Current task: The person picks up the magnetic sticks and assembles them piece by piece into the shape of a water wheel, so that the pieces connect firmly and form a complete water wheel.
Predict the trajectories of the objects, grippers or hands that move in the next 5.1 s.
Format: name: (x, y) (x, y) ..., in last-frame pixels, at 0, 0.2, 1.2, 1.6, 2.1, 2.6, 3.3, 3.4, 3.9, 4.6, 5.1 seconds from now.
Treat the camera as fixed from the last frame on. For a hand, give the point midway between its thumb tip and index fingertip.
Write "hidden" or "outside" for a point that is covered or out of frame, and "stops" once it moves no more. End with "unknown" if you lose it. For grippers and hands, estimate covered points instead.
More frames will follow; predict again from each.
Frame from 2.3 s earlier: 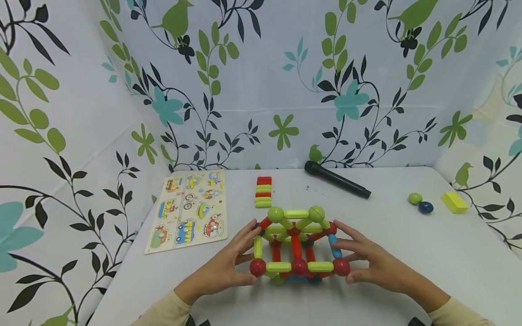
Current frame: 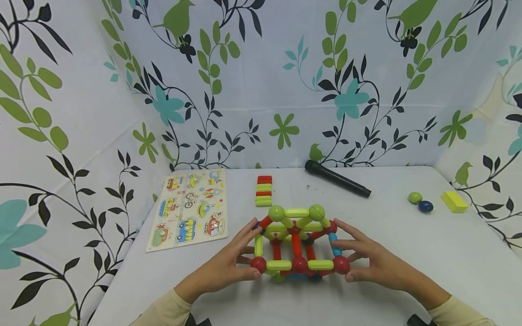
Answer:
lime green magnetic stick: (263, 204) (263, 204) (263, 204) (263, 204) (268, 203) (267, 204) (265, 204) (264, 204) (252, 208) (248, 218) (263, 234)
right hand: (331, 257) (332, 257) (332, 257) (343, 244) (352, 245) (351, 246) (346, 248) (345, 248) stops

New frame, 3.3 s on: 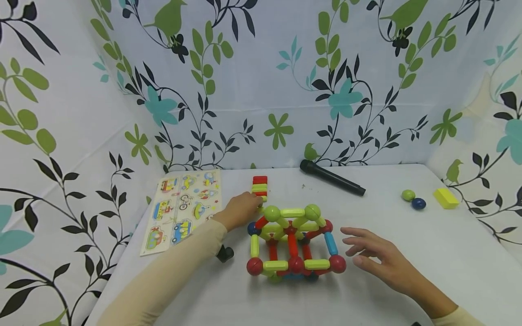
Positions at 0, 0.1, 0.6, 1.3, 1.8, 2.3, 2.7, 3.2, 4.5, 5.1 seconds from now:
lime green magnetic stick: (260, 205) (259, 205) (247, 208) (243, 219) (258, 236) (271, 236) stops
left hand: (256, 212) (255, 212) (244, 211) (241, 219) (256, 232) (268, 236) (268, 233) (269, 233) (267, 234) (247, 204)

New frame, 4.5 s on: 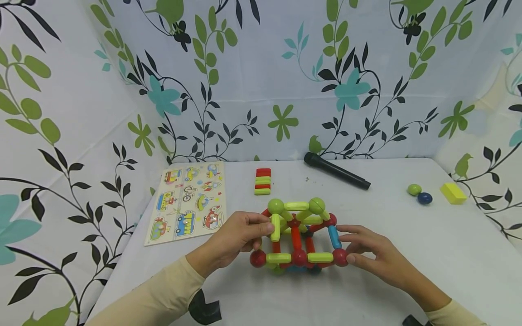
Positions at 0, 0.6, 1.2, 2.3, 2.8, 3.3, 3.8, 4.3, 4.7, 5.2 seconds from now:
lime green magnetic stick: (263, 192) (263, 192) (266, 191) (244, 201) (251, 222) (265, 244) (268, 249) (264, 245) (278, 256) (291, 262)
left hand: (271, 228) (250, 198) (257, 194) (243, 203) (249, 223) (264, 245) (266, 249) (264, 246) (277, 256) (290, 263)

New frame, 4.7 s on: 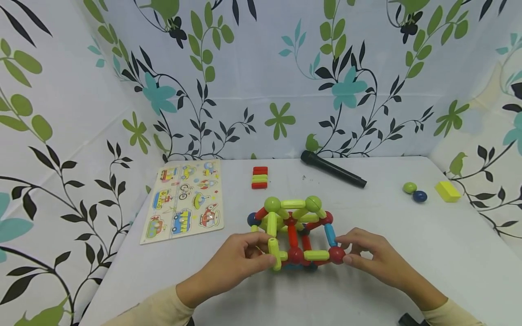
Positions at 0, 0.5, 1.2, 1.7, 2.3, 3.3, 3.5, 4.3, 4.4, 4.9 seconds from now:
lime green magnetic stick: (275, 254) (288, 260) (319, 238) (319, 225) stops
dark blue magnetic ball: (419, 197) (419, 197) (419, 197) (419, 197) (419, 197) (419, 197) (420, 196) (421, 195) (421, 194) (362, 212)
left hand: (274, 254) (287, 261) (316, 235) (317, 226) (316, 242) (254, 258) stops
right hand: (334, 248) (332, 247) (332, 251) (333, 252) (333, 253) (362, 216) (399, 189) (416, 196) (414, 194) (356, 213)

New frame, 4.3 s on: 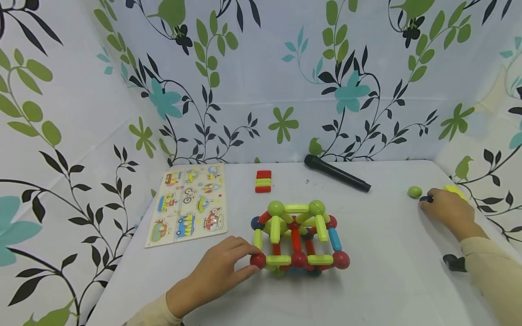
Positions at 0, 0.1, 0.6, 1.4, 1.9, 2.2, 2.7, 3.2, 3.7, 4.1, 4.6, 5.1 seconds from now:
dark blue magnetic ball: (427, 199) (427, 198) (366, 216) (328, 252) stops
left hand: (256, 263) (256, 263) (257, 263) (257, 262) (257, 262) (257, 262) (257, 262) (256, 262) (256, 262) (253, 250) (254, 190) (258, 193)
right hand: (421, 200) (419, 198) (359, 217) (322, 257) (321, 254) (321, 253) (324, 251) (344, 223) (354, 209) (347, 228) (343, 244) (340, 257)

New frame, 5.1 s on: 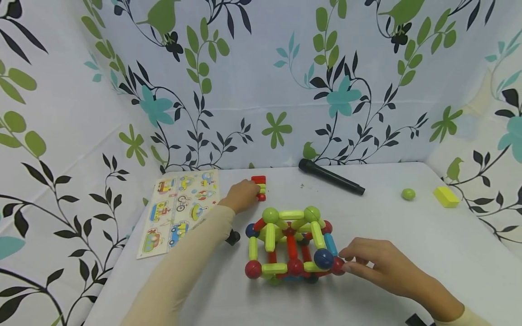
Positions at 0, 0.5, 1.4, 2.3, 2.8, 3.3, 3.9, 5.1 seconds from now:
red magnetic stick: (259, 195) (255, 196) (275, 246) (304, 264) (306, 263) (307, 262) (307, 261) (302, 263)
left hand: (253, 198) (249, 200) (272, 249) (299, 267) (300, 267) (301, 265) (302, 264) (257, 269)
right hand: (336, 263) (334, 266) (331, 267) (331, 266) (322, 267) (323, 262) (322, 261) (339, 248)

